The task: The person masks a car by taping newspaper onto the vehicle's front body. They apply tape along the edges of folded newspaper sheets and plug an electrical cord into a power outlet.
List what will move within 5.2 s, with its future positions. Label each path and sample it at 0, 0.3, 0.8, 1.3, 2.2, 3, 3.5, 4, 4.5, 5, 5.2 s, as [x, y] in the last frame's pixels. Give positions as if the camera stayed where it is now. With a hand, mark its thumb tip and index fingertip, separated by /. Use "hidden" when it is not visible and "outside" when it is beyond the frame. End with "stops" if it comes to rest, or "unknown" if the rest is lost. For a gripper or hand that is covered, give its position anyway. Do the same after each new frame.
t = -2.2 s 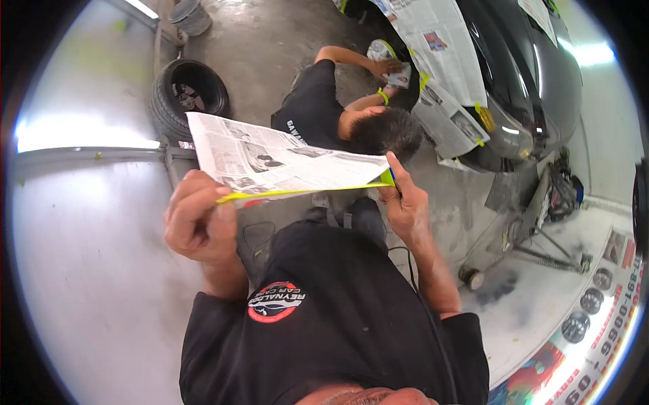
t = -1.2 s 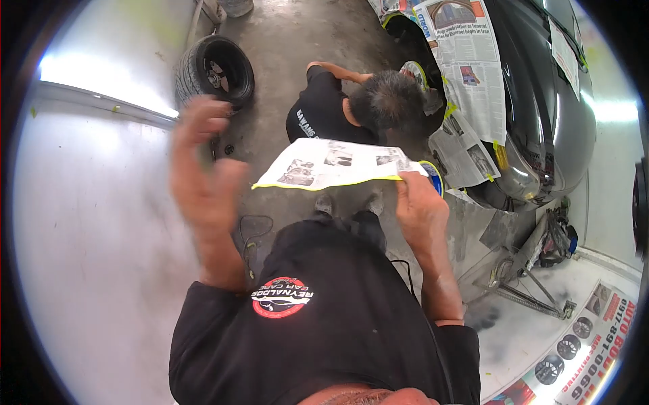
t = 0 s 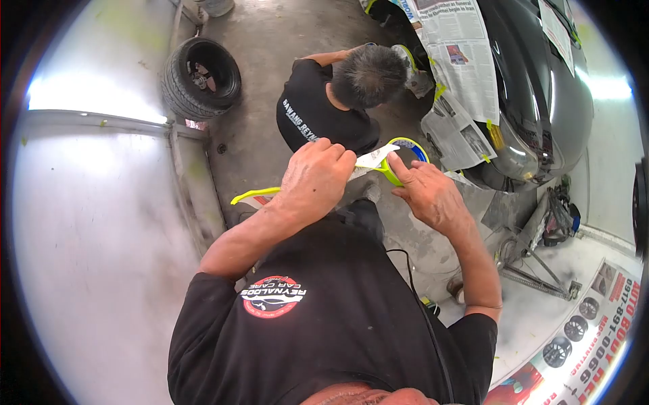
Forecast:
newspaper sheet edged with yellow tape: [365, 162] [378, 171] [400, 182] [459, 225] [500, 261] [496, 326] [477, 347] [486, 350] [486, 329] [495, 319] [494, 323]
roll of yellow masking tape: [407, 158] [419, 161] [439, 188] [492, 254] [505, 287] [449, 366] [452, 353] [468, 305] [465, 309] [474, 296] [480, 304]
left hand: [345, 172]/[342, 171] [356, 188]/[351, 187] [378, 197]/[392, 180] [453, 218]/[453, 216] [501, 253]/[504, 253] [505, 315]/[508, 319] [500, 337]/[496, 343] [505, 342]/[500, 346] [510, 333]/[505, 338] stops
right hand: [394, 188]/[391, 148] [405, 182]/[399, 153] [421, 202]/[419, 188] [481, 253]/[489, 240] [496, 279]/[499, 276] [457, 355]/[455, 354] [470, 338]/[457, 352] [478, 304]/[474, 303] [479, 306]/[463, 314] [483, 296]/[473, 296] [484, 304]/[479, 304]

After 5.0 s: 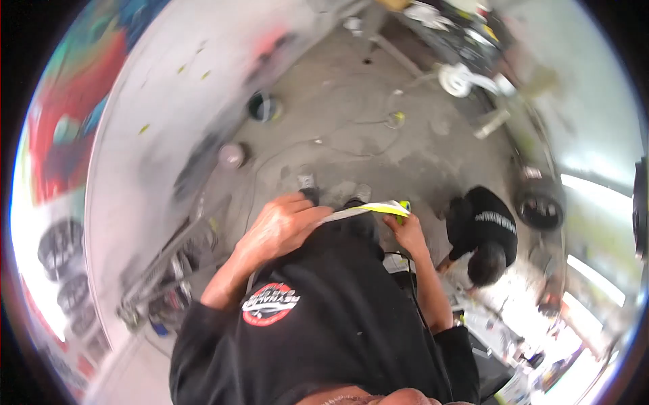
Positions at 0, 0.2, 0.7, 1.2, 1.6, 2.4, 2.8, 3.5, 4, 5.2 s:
newspaper sheet edged with yellow tape: [355, 212] [337, 201] [309, 187] [269, 224] [234, 263] [213, 323] [212, 353] [183, 387] stops
roll of yellow masking tape: [404, 210] [383, 207] [338, 184] [290, 161] [260, 205] [178, 269] [186, 320] [168, 366] [170, 389] [176, 381]
left hand: [320, 225]/[328, 211] [295, 219]/[301, 206] [260, 228]/[259, 214] [245, 280]/[237, 270] [213, 307]/[209, 303] [214, 348]/[208, 347] [215, 377]/[212, 375] [192, 392]/[188, 391] [186, 393]/[186, 394] [186, 395]/[182, 391]
right hand: [386, 218]/[391, 205] [362, 207]/[362, 199] [343, 175]/[344, 172] [295, 181]/[296, 173] [264, 221]/[266, 216] [189, 278]/[190, 274] [194, 325]/[196, 322] [173, 369]/[174, 367] [176, 393]/[177, 390] [182, 387]/[182, 386]

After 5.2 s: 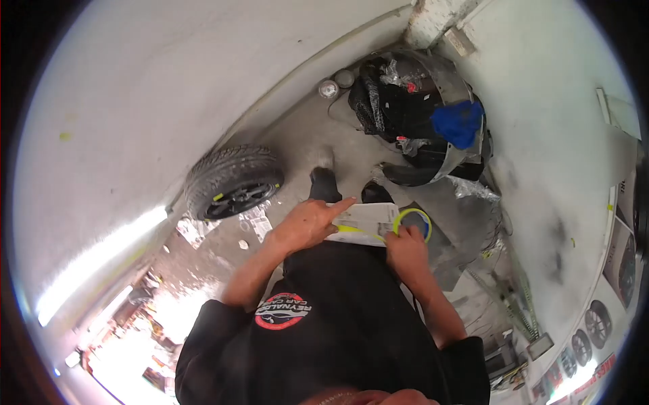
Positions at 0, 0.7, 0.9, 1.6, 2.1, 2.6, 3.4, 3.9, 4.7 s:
newspaper sheet edged with yellow tape: [361, 223] [351, 190] [344, 191] [340, 196] [340, 180] [351, 186] [403, 195] [412, 179] [387, 159]
roll of yellow masking tape: [413, 224] [364, 218] [363, 216] [359, 216] [368, 207] [381, 218] [422, 239] [413, 227] [398, 204]
gray electrical cord with plug: hidden [347, 122] [347, 122] [334, 126] [341, 154] [324, 132] [385, 82] [401, 75] [450, 52]
left hand: [335, 227]/[347, 203] [327, 123]/[331, 116] [331, 128]/[336, 121] [331, 114]/[327, 111] [330, 150]/[330, 153] [330, 145]/[331, 148] [370, 10]/[382, 18] [446, 50]/[428, 47] [458, 55]/[453, 47]
right hand: [392, 246]/[393, 242] [345, 220]/[346, 215] [345, 218]/[347, 210] [342, 216]/[342, 211] [351, 209]/[351, 203] [364, 221]/[363, 216] [405, 240]/[405, 237] [395, 222]/[398, 217] [379, 196]/[381, 193]

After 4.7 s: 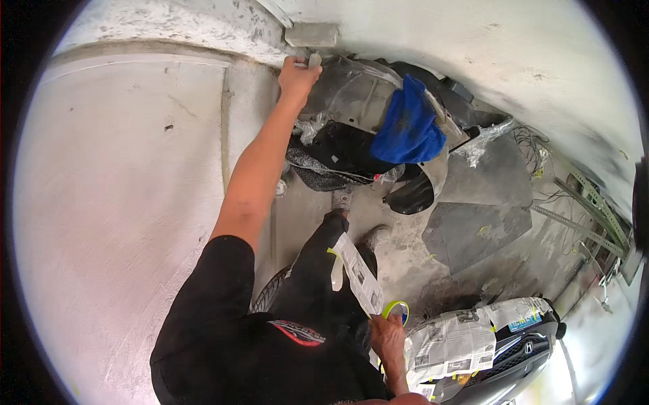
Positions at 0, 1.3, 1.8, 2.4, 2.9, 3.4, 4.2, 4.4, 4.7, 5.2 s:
newspaper sheet edged with yellow tape: [358, 273] [352, 255] [349, 255] [384, 284] [469, 362] [493, 370] [520, 364] [536, 353] [551, 333] [572, 318]
roll of yellow masking tape: [396, 313] [393, 297] [389, 297] [419, 318] [482, 363] [487, 381] [509, 376] [526, 368] [546, 365] [569, 348]
left hand: [319, 66]/[305, 62] [315, 58]/[304, 56] [316, 54]/[306, 52] [311, 94]/[298, 83] [380, 306]/[380, 297] [442, 317]/[443, 307] [466, 310]/[463, 301] [510, 294]/[509, 285] [560, 297]/[560, 291] [579, 282]/[578, 277]
right hand: [372, 324]/[373, 317] [370, 309]/[370, 302] [368, 308]/[368, 301] [398, 329]/[397, 326] [468, 373]/[467, 371] [478, 386]/[480, 382] [504, 379]/[506, 375] [523, 368]/[524, 366] [546, 362]/[546, 360] [570, 347]/[570, 344]

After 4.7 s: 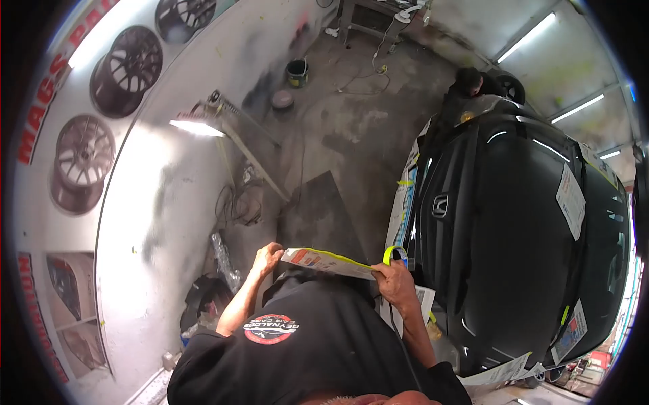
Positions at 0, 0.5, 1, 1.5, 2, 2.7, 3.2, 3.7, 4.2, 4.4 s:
newspaper sheet edged with yellow tape: [327, 263] [361, 159] [396, 73] [399, 34] [413, 24] [421, 24] [415, 44] [396, 69] [382, 75] [379, 74]
roll of yellow masking tape: [396, 257] [427, 134] [435, 79] [433, 42] [441, 31] [430, 28] [425, 49] [401, 62] [396, 68] [395, 69]
left hand: [282, 252]/[280, 248] [306, 166]/[302, 166] [309, 127]/[304, 129] [366, 25]/[364, 25] [380, 16]/[377, 19] [375, 20]/[372, 21] [383, 35]/[379, 34] [376, 52]/[372, 50] [373, 57]/[372, 53] [374, 59]/[373, 57]
right hand: [374, 273]/[374, 267] [414, 145]/[412, 143] [424, 80]/[423, 82] [423, 40]/[423, 43] [433, 30]/[434, 32] [422, 24]/[422, 26] [417, 42]/[417, 44] [395, 55]/[396, 56] [392, 60]/[391, 62] [391, 59]/[390, 62]

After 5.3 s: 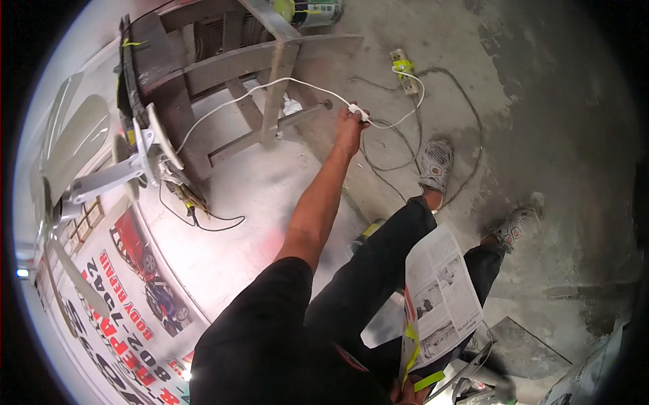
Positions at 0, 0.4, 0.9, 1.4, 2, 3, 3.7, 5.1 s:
newspaper sheet edged with yellow tape: [438, 296] [441, 299] [440, 299] [443, 292] [445, 279] [435, 283] [440, 283] [438, 288]
roll of yellow masking tape: [429, 382] [429, 383] [429, 380] [428, 370] [427, 361] [423, 362] [428, 367] [424, 368]
white fan cord with inline switch: [357, 111] [359, 110] [360, 103] [353, 101] [358, 89] [371, 111] [401, 104] [377, 117]
left hand: [360, 112]/[356, 102] [361, 113]/[359, 101] [360, 107]/[359, 104] [393, 69]/[389, 68] [393, 69]/[392, 73] [361, 103]/[366, 104] [408, 108]/[406, 97] [381, 119]/[382, 109]
right hand: [397, 381]/[404, 374] [397, 382]/[405, 377] [398, 379]/[406, 374] [400, 373]/[404, 364] [405, 364]/[406, 345] [389, 365]/[393, 356] [402, 365]/[408, 358] [397, 367]/[402, 362]

